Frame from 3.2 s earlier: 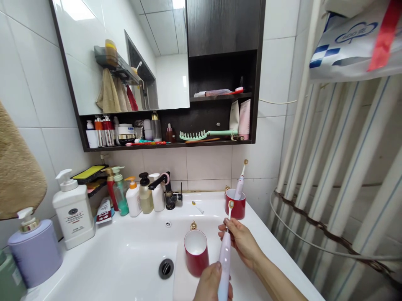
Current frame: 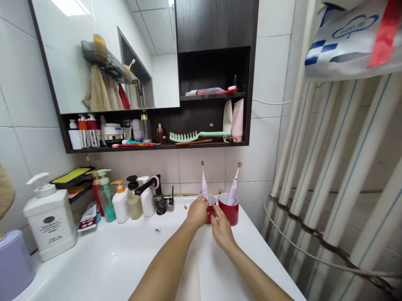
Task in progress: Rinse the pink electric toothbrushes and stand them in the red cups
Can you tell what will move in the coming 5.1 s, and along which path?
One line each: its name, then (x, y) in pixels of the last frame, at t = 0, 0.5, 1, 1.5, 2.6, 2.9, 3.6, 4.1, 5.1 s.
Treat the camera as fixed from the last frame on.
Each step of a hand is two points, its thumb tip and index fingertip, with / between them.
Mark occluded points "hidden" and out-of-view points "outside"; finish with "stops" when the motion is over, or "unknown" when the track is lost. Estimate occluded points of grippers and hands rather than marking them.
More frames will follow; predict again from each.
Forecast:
pink Hello Kitty electric toothbrush: (233, 191) (233, 191) (233, 191) (234, 193) (217, 226) (183, 253) (177, 237) (201, 297) (212, 287)
red cup with gold ornament: (229, 210) (229, 210) (229, 210) (228, 212) (214, 261) (183, 294) (179, 280) (177, 273) (177, 273)
toothbrush head with yellow bristles: (238, 170) (238, 170) (238, 170) (239, 172) (222, 188) (207, 193) (178, 203) (204, 213) (208, 222)
left hand: (213, 209)/(210, 203) (202, 207)/(194, 189) (195, 210)/(201, 209) (190, 242)/(201, 284) (210, 258)/(206, 250) unknown
right hand: (212, 215)/(211, 203) (213, 210)/(219, 192) (220, 215)/(213, 210) (225, 206)/(228, 226) (229, 284)/(229, 261) outside/(188, 280) (179, 291)/(179, 281) (202, 236)/(196, 230) (209, 235)/(205, 234)

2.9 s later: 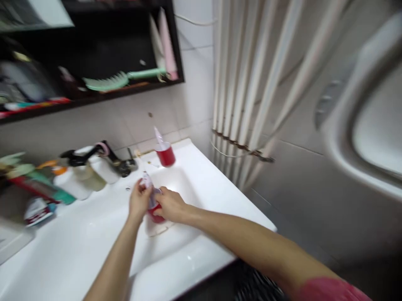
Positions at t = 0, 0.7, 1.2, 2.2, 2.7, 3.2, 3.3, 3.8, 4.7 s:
pink Hello Kitty electric toothbrush: (150, 191) (139, 185) (160, 207) (168, 197) (153, 190) (158, 193) (160, 195) (171, 196) (170, 199)
red cup with gold ornament: (156, 212) (152, 207) stops
toothbrush head with gray bristles: (150, 163) (150, 163) (150, 163) (150, 163) (150, 163) (151, 165) (162, 162) (177, 156) (170, 157)
toothbrush head with yellow bristles: (158, 140) (132, 158) (153, 154) (163, 162) (142, 167) stops
right hand: (154, 213)/(155, 202) (151, 211)/(149, 207) (152, 169)/(149, 168) (164, 169)/(163, 170) (145, 167)/(147, 168) (154, 166)/(154, 169) (159, 166)/(159, 169) (170, 160)/(174, 166) (165, 163)/(165, 170)

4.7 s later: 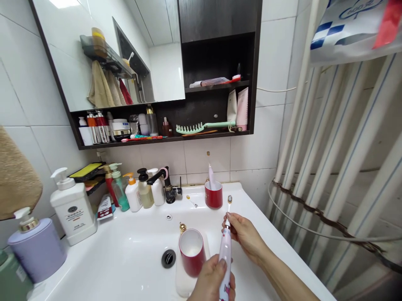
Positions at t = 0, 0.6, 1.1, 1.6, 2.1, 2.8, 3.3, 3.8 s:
pink Hello Kitty electric toothbrush: (225, 262) (224, 261) (223, 260) (221, 264) (212, 256) (192, 231) (223, 213) (244, 184)
red cup with gold ornament: (192, 252) (192, 252) (192, 252) (192, 252) (192, 252) (197, 258) (226, 239) (243, 205)
toothbrush head with gray bristles: (229, 206) (227, 206) (228, 206) (223, 204) (213, 201) (194, 191) (217, 178) (244, 160)
left hand: (223, 257)/(229, 265) (223, 256)/(227, 266) (224, 256)/(228, 263) (220, 251)/(227, 257) (218, 249)/(220, 251) (191, 261)/(195, 250) (221, 245)/(226, 244) (241, 204)/(243, 203)
right hand: (227, 213)/(225, 221) (225, 215)/(224, 226) (224, 214)/(224, 227) (222, 218)/(219, 229) (212, 229)/(206, 225) (190, 217)/(190, 215) (220, 205)/(216, 201) (241, 180)/(239, 183)

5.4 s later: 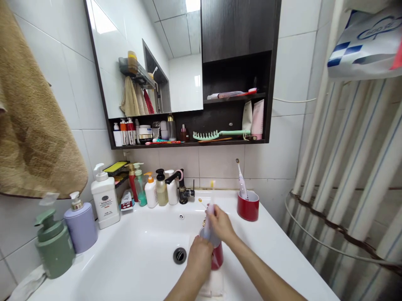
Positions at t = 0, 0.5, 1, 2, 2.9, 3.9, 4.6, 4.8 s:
pink and blue electric toothbrush: (209, 226) (232, 252) (237, 261) (239, 260) (249, 267) (216, 237) (237, 255) (236, 256)
toothbrush head with tan bristles: (212, 191) (234, 197) (240, 207) (241, 206) (262, 205) (205, 198) (209, 199) (209, 199)
toothbrush head with yellow bristles: (202, 202) (202, 202) (202, 202) (202, 202) (202, 202) (202, 202) (251, 212) (250, 209)
right hand: (208, 211)/(205, 209) (237, 215)/(231, 211) (239, 215)/(235, 218) (240, 215)/(236, 218) (252, 212)/(251, 213) (202, 201)/(203, 199) (244, 212)/(245, 218) (244, 213)/(245, 220)

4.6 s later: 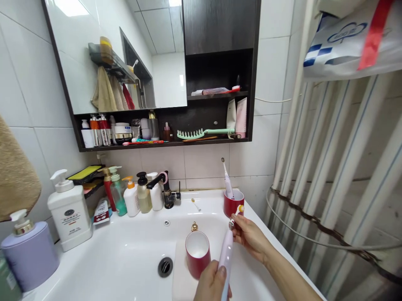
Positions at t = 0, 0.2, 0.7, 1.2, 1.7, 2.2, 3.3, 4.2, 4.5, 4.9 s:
pink and blue electric toothbrush: (225, 262) (225, 262) (224, 261) (222, 261) (223, 259) (221, 260) (199, 233) (209, 187) (210, 184) (205, 185)
red cup with gold ornament: (197, 254) (197, 254) (197, 254) (197, 254) (197, 254) (197, 254) (202, 257) (214, 204) (215, 202) (211, 202)
toothbrush head with yellow bristles: (238, 212) (237, 210) (232, 208) (230, 209) (231, 207) (226, 205) (200, 196) (202, 166) (205, 164) (200, 165)
left hand: (222, 262)/(226, 276) (223, 264)/(226, 277) (222, 259)/(225, 273) (222, 260)/(224, 273) (221, 259)/(224, 271) (220, 256)/(223, 267) (198, 268)/(203, 260) (215, 204)/(215, 202) (213, 200)/(216, 195) (213, 203)/(197, 180)
right hand: (231, 214)/(232, 220) (231, 215)/(232, 223) (227, 216)/(229, 227) (225, 217)/(227, 229) (226, 215)/(225, 228) (224, 219)/(218, 227) (198, 215)/(197, 221) (217, 208)/(216, 196) (217, 207)/(217, 194) (216, 201)/(223, 179)

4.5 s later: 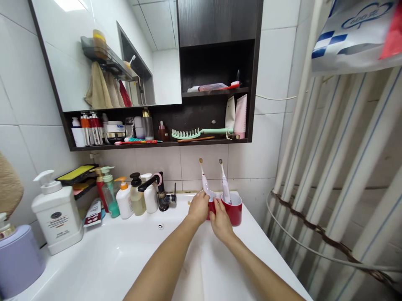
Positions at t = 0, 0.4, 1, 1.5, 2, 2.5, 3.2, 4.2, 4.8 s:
pink Hello Kitty electric toothbrush: (225, 189) (225, 189) (225, 189) (226, 190) (232, 231) (178, 241) (209, 286) (216, 283) (216, 280)
red cup with gold ornament: (232, 209) (232, 209) (232, 209) (229, 211) (217, 256) (201, 261) (176, 270) stops
toothbrush head with gray bristles: (222, 166) (222, 166) (222, 166) (222, 166) (241, 199) (178, 206) (212, 221) (220, 222) (224, 219)
left hand: (208, 205)/(211, 200) (204, 211)/(188, 185) (173, 203)/(186, 237) (192, 244)/(197, 270) (205, 251)/(202, 241) (180, 243)/(180, 233) (210, 270)/(215, 275) (215, 273)/(219, 285) (220, 280)/(222, 290)
right hand: (212, 212)/(213, 199) (208, 210)/(217, 184) (210, 210)/(208, 238) (230, 211)/(232, 209) (220, 262)/(216, 255) unknown

